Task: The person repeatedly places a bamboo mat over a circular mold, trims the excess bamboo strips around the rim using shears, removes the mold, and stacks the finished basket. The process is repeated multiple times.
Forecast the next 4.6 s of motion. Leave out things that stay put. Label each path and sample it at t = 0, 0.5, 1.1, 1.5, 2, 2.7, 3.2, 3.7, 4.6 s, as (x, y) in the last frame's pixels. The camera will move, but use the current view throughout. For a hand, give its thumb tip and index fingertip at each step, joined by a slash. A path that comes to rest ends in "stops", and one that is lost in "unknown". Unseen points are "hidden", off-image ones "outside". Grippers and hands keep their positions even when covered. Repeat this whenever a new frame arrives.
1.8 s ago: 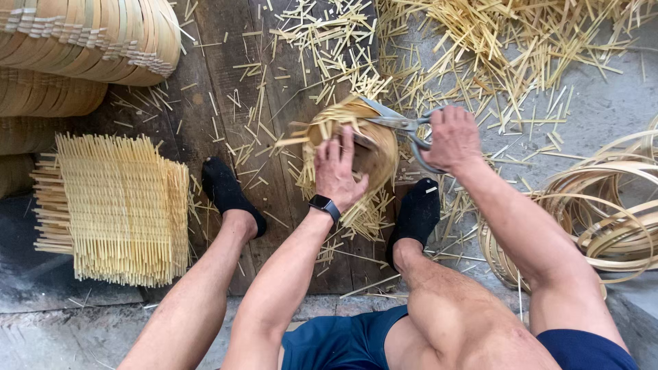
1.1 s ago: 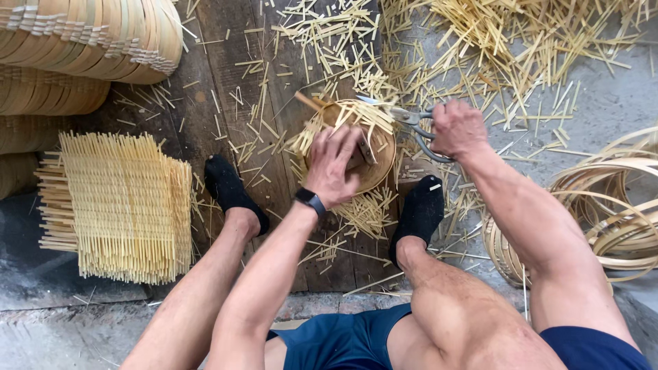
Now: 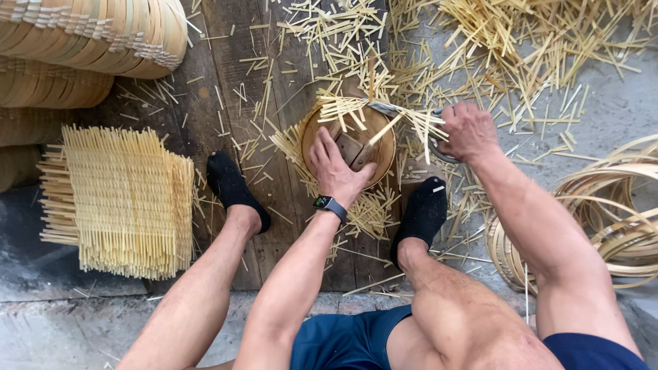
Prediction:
metal shears: (416, 118) (415, 118) (413, 122) (414, 121) (412, 121) (408, 122) (406, 121) (486, 92) (482, 97)
round wooden mold: (350, 145) (352, 145) (355, 149) (353, 151) (347, 150) (349, 152) (350, 157) (354, 156) (360, 160)
round woven bamboo basket: (347, 146) (349, 145) (355, 147) (353, 148) (347, 149) (349, 152) (350, 157) (354, 155) (359, 160)
left hand: (370, 167)/(320, 126) (359, 180)/(341, 123) (373, 177)/(359, 123) (363, 181)/(362, 127) (376, 146)/(327, 123) (372, 175)/(363, 130) (366, 188)/(371, 144) (354, 116)/(344, 94) (357, 104)/(357, 104)
right hand: (439, 134)/(455, 117) (437, 131)/(452, 116) (426, 130)/(447, 116) (432, 137)/(449, 115) (427, 132)/(441, 116) (427, 131)/(441, 118) (425, 129)/(433, 115) (473, 128)/(503, 107) (396, 151)/(398, 151)

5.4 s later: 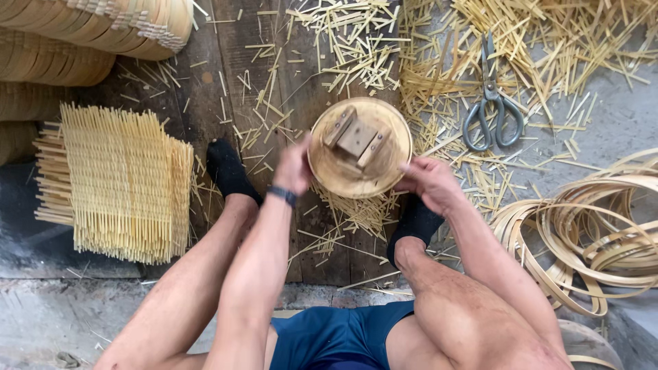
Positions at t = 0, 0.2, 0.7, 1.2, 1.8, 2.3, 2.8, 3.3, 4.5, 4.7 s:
round wooden mold: (359, 144) (358, 143) (354, 139) (347, 135) (370, 155) (370, 168) (421, 159) (367, 152) (307, 161) (307, 161)
round woven bamboo basket: (360, 148) (360, 143) (358, 139) (346, 128) (372, 131) (341, 137) (305, 51) hidden hidden hidden
woven bamboo mat: (119, 181) (119, 181) (119, 181) (119, 181) (119, 181) (119, 181) (119, 181) (119, 181) (100, 161) (249, 125)
left hand: (312, 141)/(320, 138) (329, 171)/(335, 169) (336, 172)/(331, 163) (320, 162)/(310, 132) (345, 140)/(350, 125) (301, 126)/(303, 120) (267, 96)/(275, 98) (344, 131)/(349, 127) (141, 135)/(150, 150) (289, 172)/(297, 160)
right hand: (403, 168)/(397, 166) (393, 171)/(388, 173) (387, 171)/(383, 170) (409, 146)/(392, 145) (383, 151)/(367, 144) (411, 166)/(382, 152) (462, 169)/(437, 149) (434, 136)/(395, 139) (423, 156)/(413, 157) (431, 137)/(407, 142)

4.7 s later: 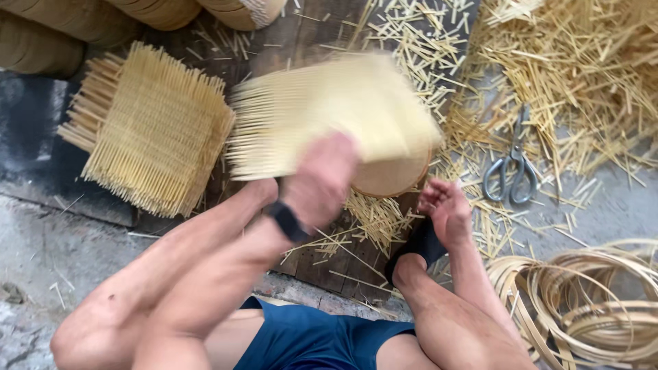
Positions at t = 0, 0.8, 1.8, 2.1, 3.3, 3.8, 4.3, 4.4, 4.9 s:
woven bamboo mat: (331, 118) (389, 152) (406, 164) stops
thin bamboo hoop: hidden hidden hidden (650, 212) (437, 176) (435, 149) (425, 117) (415, 119) (411, 138)
left hand: (336, 173)/(347, 164) (334, 151)/(333, 142) (293, 115)/(276, 100) (383, 128)/(381, 112) (378, 89)/(378, 115) (360, 93)/(373, 112) (335, 95)/(356, 106) (328, 87)/(346, 104) (350, 110)/(354, 115)
right hand: (458, 182)/(433, 181) (423, 172)/(430, 165) outside outside (554, 133)/(529, 175) (553, 145)/(518, 168) (513, 157)/(483, 180) (498, 164)/(475, 191) (469, 152)/(471, 147)

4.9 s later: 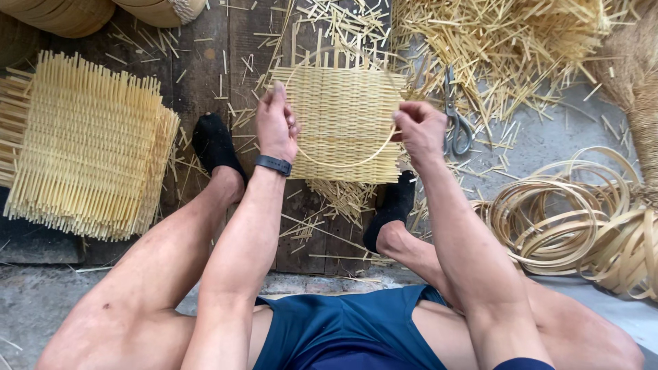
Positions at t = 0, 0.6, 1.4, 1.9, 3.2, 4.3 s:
woven bamboo mat: (340, 124) (340, 124) (340, 124) (340, 124) (351, 92) (341, 119)
thin bamboo hoop: (342, 107) (330, 121) (332, 124) (335, 129) (340, 111) (332, 137)
left hand: (280, 87)/(284, 93) (284, 121)/(277, 115) (287, 125)/(278, 119) (289, 130)/(281, 127) (334, 67)/(335, 65) (291, 94)/(284, 93)
right hand: (395, 111)/(395, 107) (379, 122)/(380, 118) (381, 125)/(383, 121) (382, 132)/(386, 126) (313, 157)/(311, 121) (299, 89)/(314, 93)

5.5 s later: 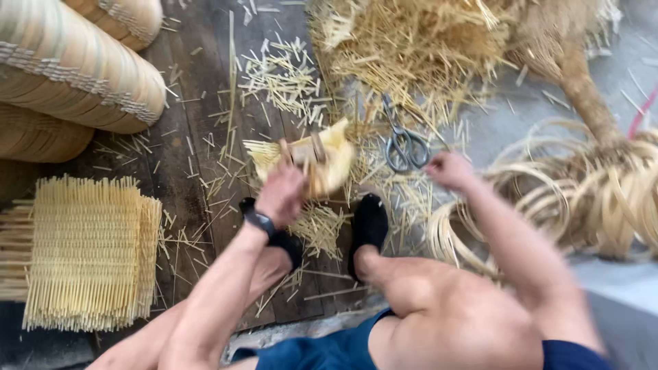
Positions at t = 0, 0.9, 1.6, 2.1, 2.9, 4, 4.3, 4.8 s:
metal shears: (401, 137) (407, 187) (366, 164) (361, 155) (365, 156) (349, 151) (354, 155) (358, 157)
round wooden mold: (306, 159) (296, 171) (304, 178) (311, 178) (306, 177) (308, 182) (302, 179) (303, 179)
woven bamboo mat: (306, 161) (299, 171) (308, 178) (312, 182) (303, 178) (305, 184) (298, 180) (299, 178)
left hand: (297, 182)/(305, 181) (314, 195)/(280, 150) (328, 190)/(292, 157) (330, 201)/(312, 157) (329, 172)/(277, 161) (320, 204)/(320, 175) (326, 179)/(273, 165) (323, 192)/(293, 154)
right hand: (424, 169)/(432, 166) (397, 205)/(411, 209) (378, 168)/(388, 162) (369, 166)/(382, 154) (379, 165)/(387, 154) (359, 159)/(369, 148) (370, 167)/(378, 153) (372, 173)/(381, 150)

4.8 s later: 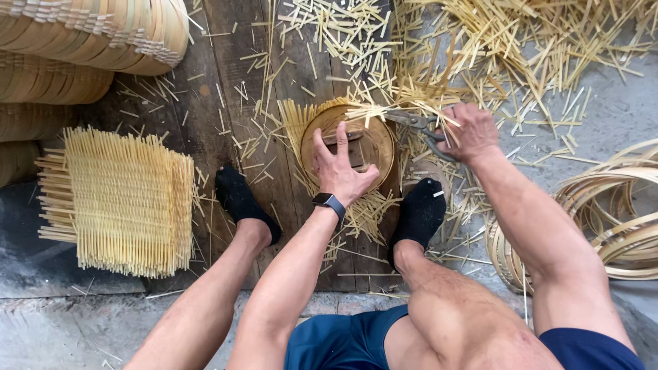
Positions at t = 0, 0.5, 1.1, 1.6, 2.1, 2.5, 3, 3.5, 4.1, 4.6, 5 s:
metal shears: (419, 123) (413, 123) (432, 144) (435, 126) (421, 126) (423, 125) (417, 123) (416, 128) (470, 143) (534, 35) (473, 103)
round wooden mold: (347, 150) (348, 153) (354, 152) (356, 152) (352, 151) (356, 153) (359, 160) (356, 165) stops
woven bamboo mat: (343, 148) (346, 149) (352, 147) (356, 148) (353, 147) (357, 152) (359, 160) (356, 164) stops
left hand: (369, 166)/(339, 119) (363, 181)/(355, 126) (373, 175)/(351, 121) (371, 182)/(367, 123) (383, 154)/(345, 122) (383, 171)/(365, 127) (375, 185)/(379, 147) (369, 190)/(381, 165) (370, 191)/(384, 172) (373, 171)/(379, 148) (363, 123)/(358, 121)
right hand: (435, 142)/(452, 114) (430, 133)/(443, 126) (438, 162)/(462, 148) (445, 145)/(468, 130) (437, 135)/(457, 127) (443, 130)/(458, 123) (425, 141)/(449, 115) (434, 136)/(449, 123) (463, 160)/(481, 152) (515, 43)/(548, 49) (460, 134)/(479, 123)

